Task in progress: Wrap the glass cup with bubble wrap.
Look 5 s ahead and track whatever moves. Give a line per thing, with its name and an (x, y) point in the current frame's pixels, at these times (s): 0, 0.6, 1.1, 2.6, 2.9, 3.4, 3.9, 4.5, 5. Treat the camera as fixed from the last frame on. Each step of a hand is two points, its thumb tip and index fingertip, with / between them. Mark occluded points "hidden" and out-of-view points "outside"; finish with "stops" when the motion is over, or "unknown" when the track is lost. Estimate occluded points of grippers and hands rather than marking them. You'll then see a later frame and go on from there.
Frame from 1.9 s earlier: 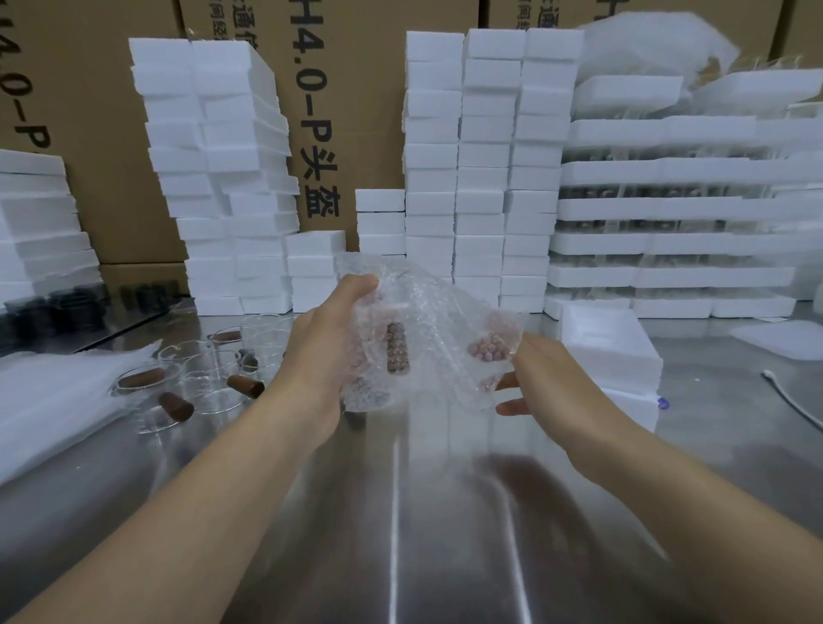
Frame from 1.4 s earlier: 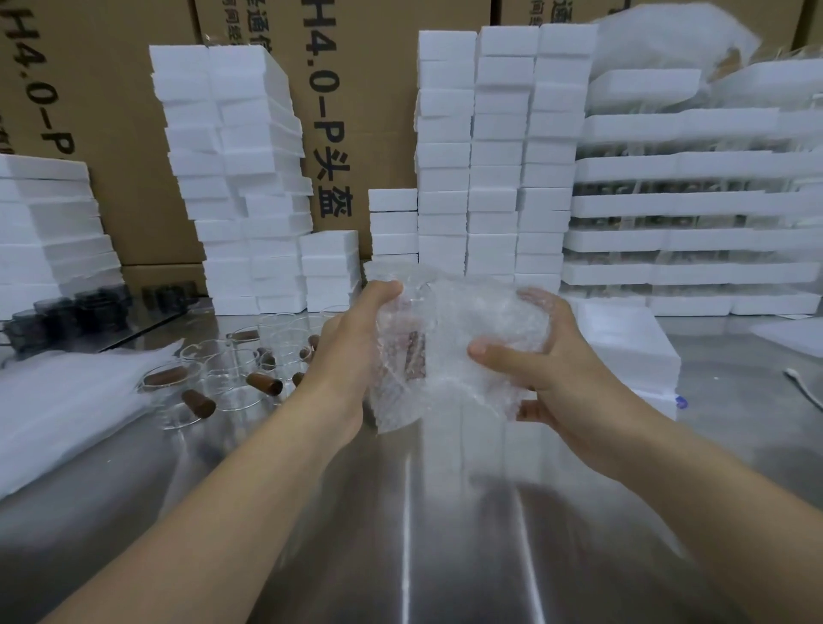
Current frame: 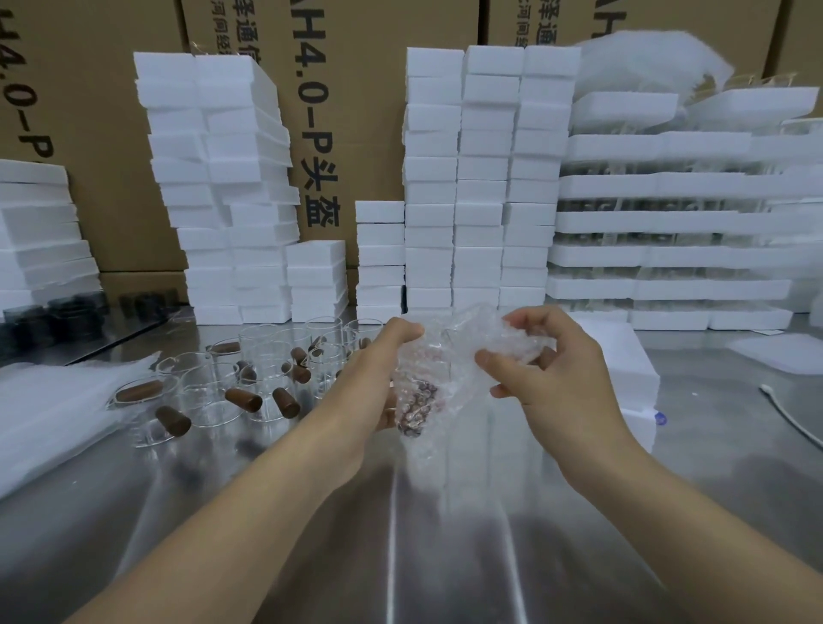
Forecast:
glass cup with wooden handle: (422, 376) (420, 372) (426, 382) (373, 316) (348, 292) (417, 359) (419, 388) (421, 388) (421, 402)
bubble wrap sheet: (457, 367) (444, 372) (434, 383) (385, 309) (361, 283) (429, 355) (428, 385) (430, 384) (435, 394)
white foam box base: (622, 363) (622, 363) (622, 363) (607, 360) (508, 303) (437, 430) (439, 430) (440, 431) (451, 447)
left hand: (429, 326)/(440, 345) (427, 321)/(438, 342) (442, 329)/(461, 357) (393, 305)/(383, 303) (359, 283)/(364, 289) (448, 392)/(418, 325) (435, 406)/(422, 347) (431, 376)/(415, 345) (439, 396)/(441, 372)
right hand: (481, 352)/(505, 320) (471, 348)/(488, 330) (457, 372)/(444, 391) (533, 372)/(543, 344) (520, 346)/(529, 328) (461, 416)/(490, 429) (460, 419)/(486, 429) (461, 419)/(487, 430) (458, 404)/(458, 363)

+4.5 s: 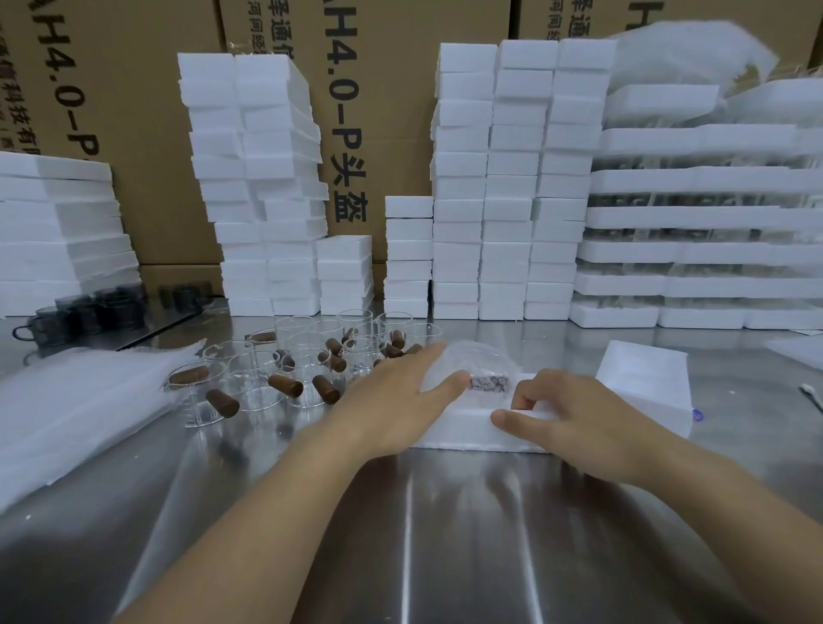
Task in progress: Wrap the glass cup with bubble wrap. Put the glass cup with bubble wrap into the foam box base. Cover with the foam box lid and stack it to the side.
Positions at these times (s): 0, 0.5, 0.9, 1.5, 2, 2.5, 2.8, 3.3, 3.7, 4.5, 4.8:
glass cup with wooden handle: (463, 377) (466, 388) (478, 406) (484, 406) (492, 403) (491, 415) (491, 415) (491, 415) hidden hidden hidden
bubble wrap sheet: (472, 373) (481, 381) (484, 406) (497, 405) (500, 400) (493, 416) (493, 416) (493, 416) hidden hidden hidden
white foam box base: (478, 419) (489, 435) (495, 447) (506, 448) (506, 448) (506, 448) (506, 448) (506, 448) (506, 448) (506, 448) (504, 461)
white foam box lid: (647, 382) (647, 382) (647, 382) (647, 382) (644, 370) (481, 296) (488, 305) (510, 366) (515, 391) (508, 399) (508, 400)
left hand: (468, 366)/(449, 337) (478, 385)/(477, 363) (456, 357)/(483, 368) (460, 388)/(467, 380) (511, 405)/(497, 370) (474, 309)/(427, 267) (449, 293)/(397, 259) (450, 303)/(453, 310) (459, 352)/(461, 352) (453, 357)/(454, 363) (455, 361)/(455, 369)
right hand: (499, 408)/(522, 420) (497, 394)/(496, 354) (492, 411)/(461, 390) (524, 370)/(529, 337) (605, 392)/(593, 363) (571, 321)/(547, 285) (572, 292)/(541, 297) (561, 311)/(542, 329) (546, 335)/(533, 351) (538, 357)/(526, 372) (539, 363)/(527, 378)

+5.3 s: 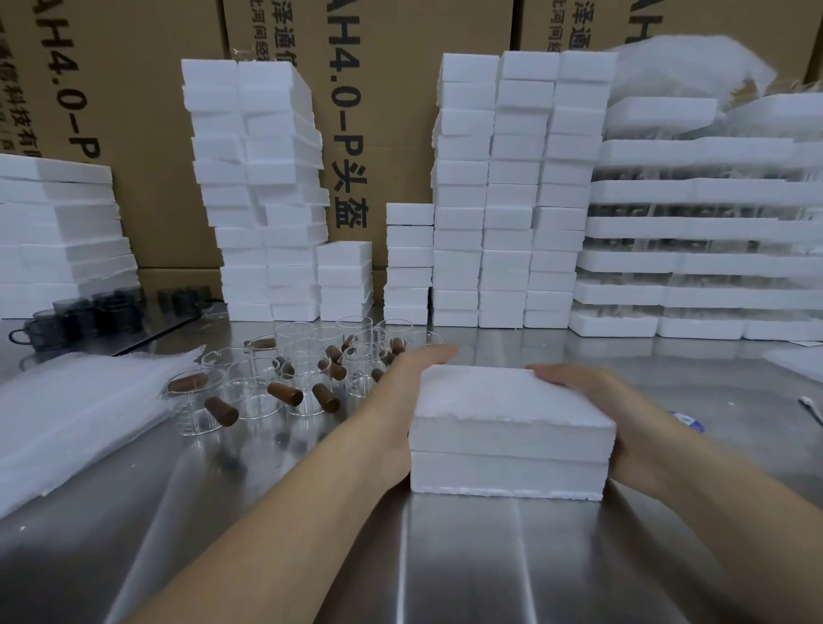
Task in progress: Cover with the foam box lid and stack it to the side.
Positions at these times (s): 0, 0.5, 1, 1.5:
white foam box base: (509, 471) (515, 472) (514, 459) (522, 449)
white foam box lid: (512, 409) (512, 409) (518, 401) (530, 396)
left hand: (462, 359)/(468, 378) (426, 355)/(410, 370) (457, 365)/(451, 375) (471, 354)/(472, 370)
right hand: (533, 378)/(513, 392) (536, 371)/(518, 386) (543, 368)/(521, 382) (553, 365)/(531, 379)

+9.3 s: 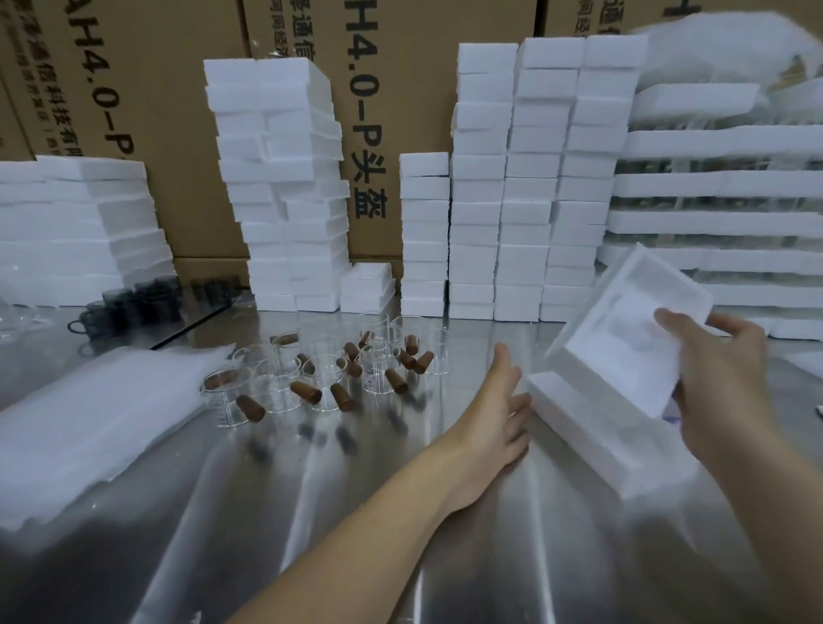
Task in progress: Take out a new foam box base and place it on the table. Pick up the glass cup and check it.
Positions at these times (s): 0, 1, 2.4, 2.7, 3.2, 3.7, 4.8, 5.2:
white foam box base: (630, 332) (552, 469) (473, 485) (475, 485) (476, 486) (487, 505) stops
glass cup with wooden handle: (230, 400) (230, 400) (245, 371) (241, 371) (219, 365) (353, 285) (490, 282) (497, 288)
left hand: (499, 345)/(511, 366) (456, 391)/(470, 350) (263, 370)/(224, 342) (252, 383)/(210, 353) (240, 369)/(191, 338) (385, 296)/(329, 241) (463, 319)/(506, 310) (519, 329)/(532, 346)
right hand: (659, 309)/(692, 311) (545, 437)/(536, 419) (509, 439)/(499, 431) (510, 437)/(499, 429) (512, 436)/(498, 425) (507, 396)/(490, 379) (521, 343)/(505, 346) (525, 334)/(505, 346)

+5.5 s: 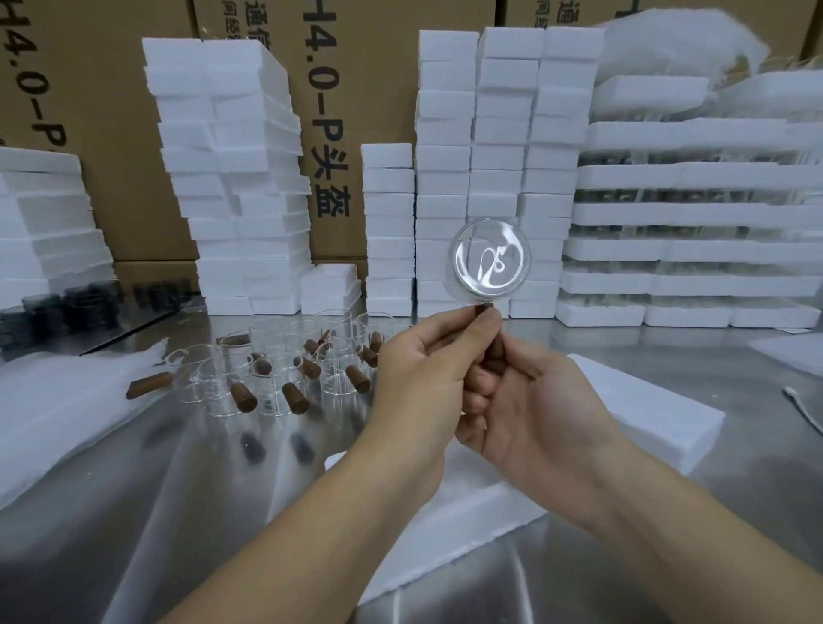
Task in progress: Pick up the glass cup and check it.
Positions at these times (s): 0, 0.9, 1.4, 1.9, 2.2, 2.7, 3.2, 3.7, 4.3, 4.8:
glass cup with wooden handle: (490, 260) (458, 332) (464, 309) (476, 314) (495, 333) (484, 320) (461, 298) (462, 310) (468, 302) (590, 256)
bubble wrap sheet: (62, 412) (62, 412) (62, 412) (62, 412) (62, 412) (62, 412) (62, 412) (62, 412) (9, 373) outside
left hand: (494, 319)/(495, 322) (488, 370)/(454, 268) (479, 343)/(440, 282) (491, 346)/(457, 293) (473, 360)/(436, 246) (478, 362)/(453, 303) (462, 326)/(447, 307) (140, 336)/(131, 336) (57, 274)/(80, 302) (478, 383)/(487, 383)
right hand: (484, 327)/(464, 348) (510, 333)/(505, 356) (503, 335)/(498, 301) (485, 348)/(494, 291) (485, 370)/(501, 301) (479, 376)/(510, 289) (510, 333)/(486, 359) (518, 334)/(502, 348) (520, 332)/(516, 350) (603, 303)/(581, 318)

